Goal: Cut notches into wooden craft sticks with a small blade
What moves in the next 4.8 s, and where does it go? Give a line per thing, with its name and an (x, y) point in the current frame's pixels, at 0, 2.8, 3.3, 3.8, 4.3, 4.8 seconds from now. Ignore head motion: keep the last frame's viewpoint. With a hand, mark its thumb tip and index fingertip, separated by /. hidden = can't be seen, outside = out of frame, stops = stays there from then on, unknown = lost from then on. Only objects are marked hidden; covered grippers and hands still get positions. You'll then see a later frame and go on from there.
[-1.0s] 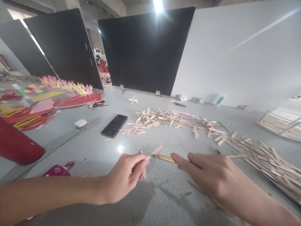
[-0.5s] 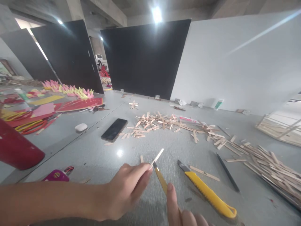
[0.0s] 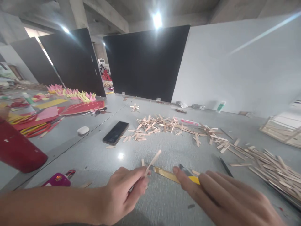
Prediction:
notched wooden craft stick: (151, 163) (149, 173) (150, 177) (151, 179) (153, 176) (153, 172)
slim gold metal file: (167, 175) hidden hidden hidden (165, 183) (163, 182)
left hand: (143, 180)/(152, 177) (150, 179)/(154, 164) (157, 178)/(156, 187) (158, 185)/(158, 190) (159, 181)/(153, 195) (155, 178)/(151, 196)

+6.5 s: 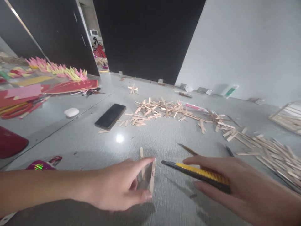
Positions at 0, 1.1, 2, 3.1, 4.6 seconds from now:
notched wooden craft stick: (153, 176) (155, 179) (154, 180) (154, 180) (143, 167)
yellow utility knife: (202, 174) hidden (177, 178) hidden hidden
notched wooden craft stick: (142, 161) (142, 161) (142, 161) (142, 161) (147, 157)
left hand: (151, 193)/(153, 159) (160, 209)/(163, 165) (161, 215)/(163, 165) (161, 212)/(161, 166) (137, 180)/(143, 181)

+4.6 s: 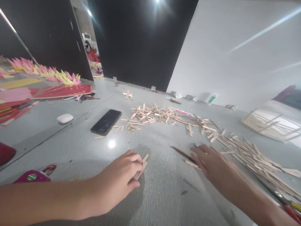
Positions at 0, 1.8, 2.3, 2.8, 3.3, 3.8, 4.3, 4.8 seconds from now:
notched wooden craft stick: (140, 170) (153, 163) (155, 167) (154, 170) (150, 167) (151, 163) (151, 163) (151, 166)
slim gold metal file: (183, 154) hidden hidden (160, 175) (155, 171) (160, 172) (162, 174) (157, 174)
left hand: (134, 183)/(140, 184) (151, 172)/(146, 190) (150, 177)/(144, 196) (150, 181)/(144, 193) (149, 176)/(144, 191) (151, 169)/(145, 188) (150, 169)/(143, 186) (151, 173)/(144, 187)

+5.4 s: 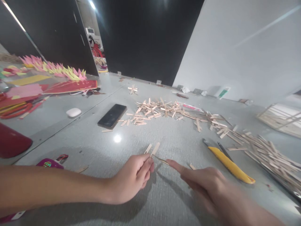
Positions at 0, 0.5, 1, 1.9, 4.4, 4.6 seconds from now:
slim gold metal file: (163, 161) (163, 164) (161, 162) (163, 166) (163, 166) (161, 168)
left hand: (155, 160)/(150, 174) (154, 161)/(149, 176) (153, 162)/(148, 175) (151, 160)/(147, 176) (154, 175)/(155, 174) (156, 179)/(157, 168)
right hand: (194, 178)/(171, 164) (186, 180)/(167, 164) (185, 189)/(165, 166) (181, 189)/(167, 168) (188, 182)/(167, 167) (188, 191)/(166, 171)

